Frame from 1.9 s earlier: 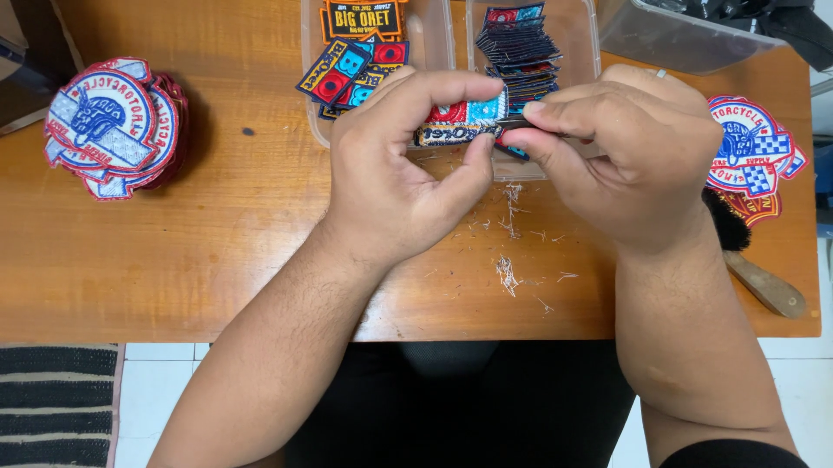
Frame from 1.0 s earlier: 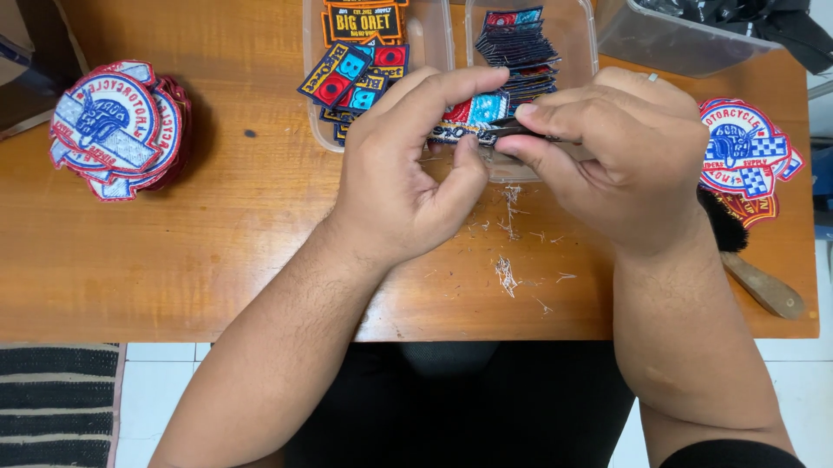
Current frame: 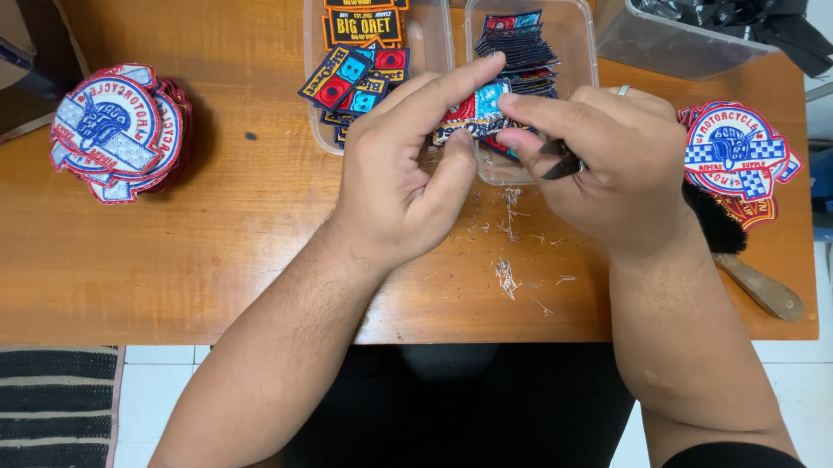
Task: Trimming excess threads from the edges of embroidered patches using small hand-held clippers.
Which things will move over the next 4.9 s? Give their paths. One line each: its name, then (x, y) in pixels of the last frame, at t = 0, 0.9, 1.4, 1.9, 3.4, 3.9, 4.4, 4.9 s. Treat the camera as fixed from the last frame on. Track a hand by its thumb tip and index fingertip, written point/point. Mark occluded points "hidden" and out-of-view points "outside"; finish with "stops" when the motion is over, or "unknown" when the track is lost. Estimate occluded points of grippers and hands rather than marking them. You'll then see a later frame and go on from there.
rectangular red and turquoise embroidered patch: (472, 112) (473, 109) (469, 107) (483, 127) (490, 117) (480, 116) (486, 129) (486, 127)
small black thread clippers: (562, 160) (573, 173) (580, 143) (578, 155) (569, 165) (562, 141) (571, 147) (562, 124)
left hand: (460, 130)/(496, 62) (457, 132)/(491, 56) (471, 123)/(484, 55) (482, 144)/(502, 71) (487, 133)/(485, 126) (468, 119)/(490, 95) (479, 132)/(498, 112) (482, 131)/(501, 105)
right hand: (507, 131)/(511, 108) (488, 160)/(508, 116) (509, 132)/(539, 108) (506, 131)/(531, 135) (506, 140)/(532, 144) (504, 137)/(530, 105) (513, 128)/(532, 101) (518, 123)/(530, 73)

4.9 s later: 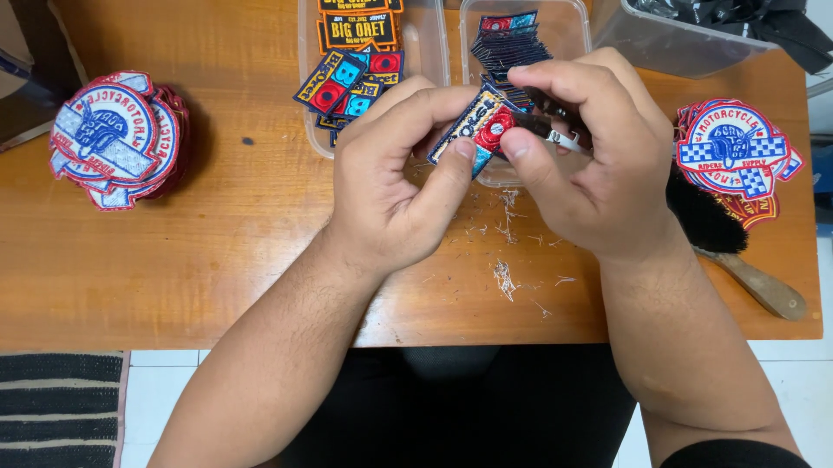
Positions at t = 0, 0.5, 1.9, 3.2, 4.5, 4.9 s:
small black thread clippers: (554, 126) (545, 124) (535, 131) (533, 131) (545, 128) (549, 123)
right hand: (510, 126)/(522, 75) (512, 120)/(512, 80) (501, 129)/(504, 88) (497, 127)/(501, 88) (507, 122)/(512, 84) (512, 117)/(514, 80)

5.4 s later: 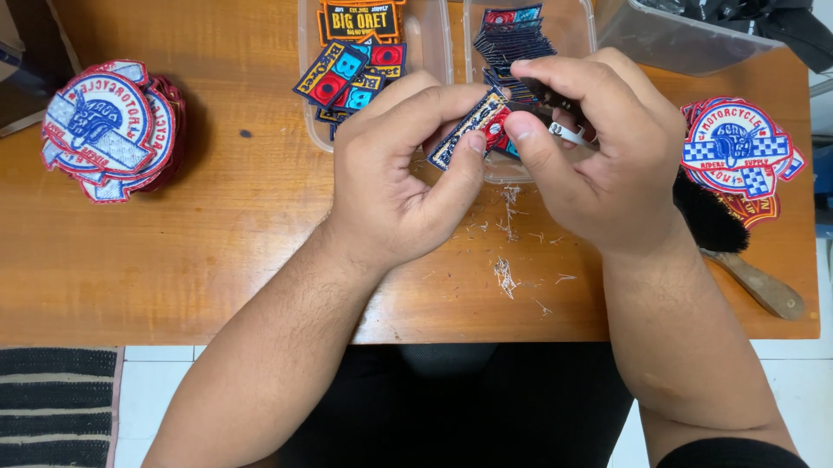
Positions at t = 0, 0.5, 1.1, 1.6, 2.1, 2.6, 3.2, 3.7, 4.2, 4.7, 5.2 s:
rectangular red and turquoise embroidered patch: (474, 131) (467, 134) (458, 140) (458, 142) (460, 147) stops
small black thread clippers: (556, 117) (551, 121) (547, 124) (544, 127) (543, 135) (580, 120) (547, 128) (544, 127) (543, 127) stops
left hand: (480, 126)/(497, 103) (476, 127)/(493, 110) (471, 125)/(488, 119) (469, 127)/(488, 124) (484, 127)/(485, 139) (478, 124)/(482, 141) (480, 127)/(474, 145) stops
right hand: (516, 109)/(524, 72) (510, 111)/(518, 75) (504, 120)/(518, 77) (497, 126)/(512, 84) (497, 139)/(514, 96) (544, 111)/(530, 66) (507, 127)/(517, 83) (503, 125)/(515, 85) (499, 130)/(513, 85) (502, 132)/(512, 88) (497, 138)/(510, 91)

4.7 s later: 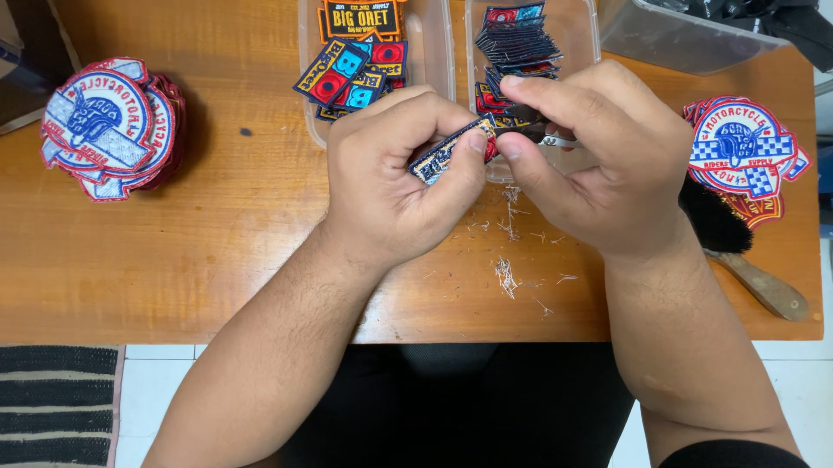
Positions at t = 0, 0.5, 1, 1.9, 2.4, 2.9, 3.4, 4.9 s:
rectangular red and turquoise embroidered patch: (456, 148) (456, 150) (454, 152) (459, 143) (459, 128) (464, 128) (464, 133) (468, 140)
left hand: (481, 130)/(472, 150) (484, 132)/(473, 150) (480, 135)/(473, 159) (479, 123)/(474, 147) (471, 111)/(479, 113) (475, 109)/(485, 116) (481, 113)/(487, 124) (484, 125)/(489, 137)

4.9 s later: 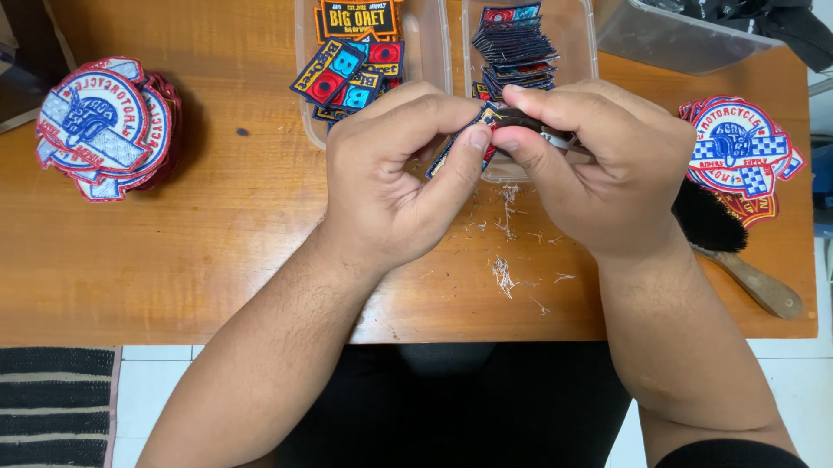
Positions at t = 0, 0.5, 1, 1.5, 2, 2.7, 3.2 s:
left hand: (481, 125)/(486, 137) (479, 127)/(493, 130) stops

